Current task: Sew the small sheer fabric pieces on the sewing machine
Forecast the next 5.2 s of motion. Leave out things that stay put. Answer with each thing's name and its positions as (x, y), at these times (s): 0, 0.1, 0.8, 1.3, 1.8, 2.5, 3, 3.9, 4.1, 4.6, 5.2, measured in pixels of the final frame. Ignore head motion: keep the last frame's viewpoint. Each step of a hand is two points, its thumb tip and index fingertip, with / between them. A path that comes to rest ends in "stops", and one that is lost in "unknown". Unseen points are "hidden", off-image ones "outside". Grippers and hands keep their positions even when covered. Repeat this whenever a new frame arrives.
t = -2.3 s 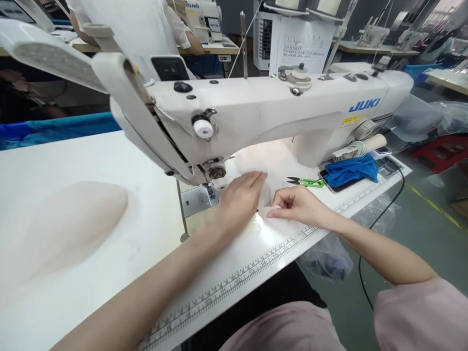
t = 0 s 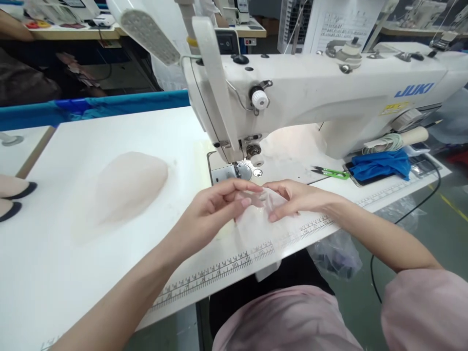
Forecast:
small sheer pale pink fabric piece: (260, 222) (253, 221) (252, 230) (258, 233) (246, 212) (243, 214) (243, 213) (243, 214) (243, 215) (243, 216) (248, 209)
left hand: (252, 196)/(260, 192) (238, 189)/(246, 184) (270, 215)/(257, 173) (246, 210)/(239, 207) (238, 197)/(229, 199) (232, 196)/(236, 198) (232, 197)/(235, 199) (232, 197)/(234, 198) (232, 197)/(235, 198) (234, 198)/(238, 200) (237, 201)/(240, 195)
right hand: (267, 225)/(252, 205) (270, 219)/(262, 207) (250, 205)/(248, 204) (249, 212)/(239, 199) (244, 192)/(247, 194) (245, 194)/(242, 192) (245, 193)/(242, 192) (245, 193)/(243, 192) (246, 194)/(241, 192) (250, 199)/(244, 204) (242, 188)/(242, 192)

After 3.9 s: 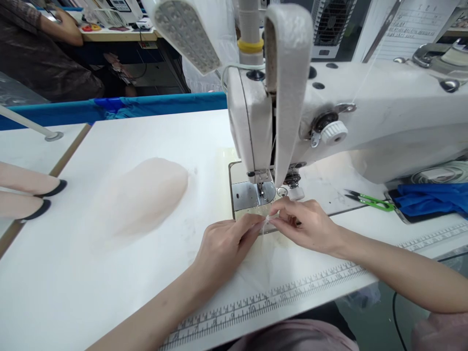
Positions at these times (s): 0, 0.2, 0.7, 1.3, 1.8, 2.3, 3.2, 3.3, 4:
small sheer pale pink fabric piece: (269, 246) (269, 247) (269, 251) (271, 235) (273, 236) (271, 230) (271, 225) (270, 224) (269, 220)
left hand: (258, 224)/(259, 224) (259, 224)/(260, 224) (261, 228)/(265, 228) (261, 226)/(266, 220) (265, 232)/(269, 226) (261, 224)/(273, 210) (263, 220)/(268, 205) (263, 219)/(267, 205) (264, 234)/(264, 217)
right hand: (273, 220)/(270, 219) (274, 222)/(268, 219) (281, 232)/(273, 237) (267, 209)/(265, 213) (263, 214)/(255, 197) (274, 210)/(269, 200) (274, 205)/(271, 198) (274, 204)/(272, 197) (284, 236)/(281, 226)

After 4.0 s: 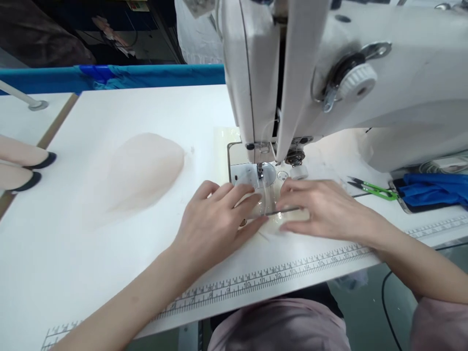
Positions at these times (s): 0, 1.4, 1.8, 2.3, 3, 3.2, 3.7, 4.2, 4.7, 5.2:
small sheer pale pink fabric piece: (267, 203) (267, 199) (265, 195) (264, 187) (263, 182) (264, 180) (264, 186) (263, 181) (262, 177) (261, 177)
left hand: (261, 216)/(262, 199) (261, 216)/(264, 213) (256, 217)/(269, 207) (252, 199)/(266, 187) (255, 186)/(260, 187) (262, 182)/(259, 191) (256, 203)/(267, 194) (255, 197)/(268, 188) (254, 194)/(263, 185) (252, 189)/(263, 182)
right hand: (282, 219)/(279, 209) (278, 205)/(278, 212) (278, 203)/(278, 212) (276, 187)/(270, 192) (272, 181)/(269, 179) (272, 177)/(271, 178) (278, 192)/(271, 200) (276, 186)/(271, 194) (276, 185)/(268, 189) (277, 183)/(268, 185)

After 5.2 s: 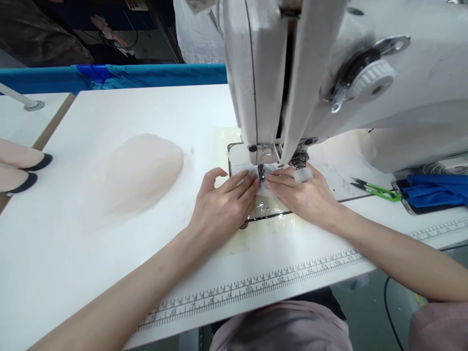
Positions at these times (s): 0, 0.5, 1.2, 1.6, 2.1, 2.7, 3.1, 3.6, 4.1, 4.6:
small sheer pale pink fabric piece: (262, 178) (261, 181) (262, 185) (263, 191) stops
left hand: (253, 191)/(264, 184) (253, 189)/(263, 181) (252, 192)/(256, 190) (257, 199)/(266, 188) (267, 211)/(269, 188) (268, 209)/(267, 187) (268, 223)/(268, 194) (257, 213)/(267, 197) (257, 213)/(269, 197) (256, 210)/(270, 194)
right hand: (278, 185)/(269, 186) (276, 182)/(268, 181) (282, 190)/(267, 198) (277, 192)/(270, 192) (277, 187)/(271, 182) (275, 187)/(271, 183) (275, 199)/(273, 197) (279, 201)/(275, 210) (278, 206)/(275, 214) (279, 200)/(276, 210)

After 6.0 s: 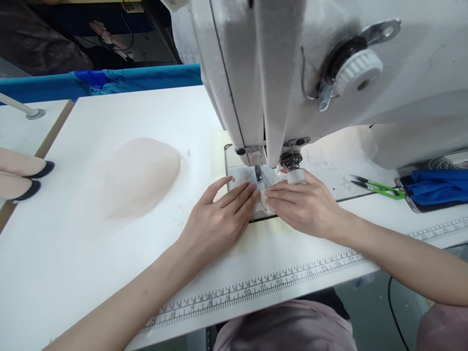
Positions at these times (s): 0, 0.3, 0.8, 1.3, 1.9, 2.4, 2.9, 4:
small sheer pale pink fabric piece: (261, 187) (261, 185) (260, 183) (259, 181) (261, 182) (249, 211) (260, 214) (262, 231)
left hand: (251, 208)/(263, 195) (253, 206)/(265, 191) (256, 209)/(261, 192) (256, 205)/(259, 188) (256, 198)/(261, 180) (270, 242)/(268, 231) (245, 202)/(231, 202) (261, 217)/(256, 215)
right hand: (277, 197)/(272, 205) (273, 193)/(268, 196) (270, 196)/(266, 193) (267, 194)/(265, 186) (272, 189)/(273, 186) (273, 206)/(258, 206) (306, 186)/(280, 201) (267, 212)/(266, 213)

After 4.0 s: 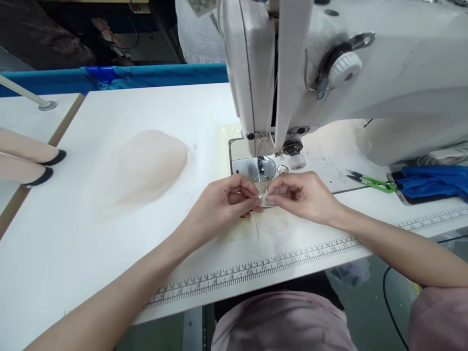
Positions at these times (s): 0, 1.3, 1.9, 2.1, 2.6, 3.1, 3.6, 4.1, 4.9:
small sheer pale pink fabric piece: (263, 214) (264, 218) (267, 225) (274, 237) (272, 208) (270, 201) (269, 194) (268, 190) (268, 189)
left hand: (263, 201)/(258, 200) (258, 200)/(257, 204) (262, 203)/(267, 205) (269, 214)/(270, 222) (262, 203)/(270, 202) (262, 199)/(271, 192) (266, 198)/(267, 185) (268, 198)/(267, 184) (265, 196)/(266, 182)
right hand: (269, 198)/(268, 199) (275, 198)/(265, 196) (283, 212)/(276, 216) (277, 213)/(276, 218) (270, 183)/(268, 189) (272, 184)/(272, 179) (270, 179)/(268, 170) (270, 180)/(267, 167) (274, 185)/(271, 180)

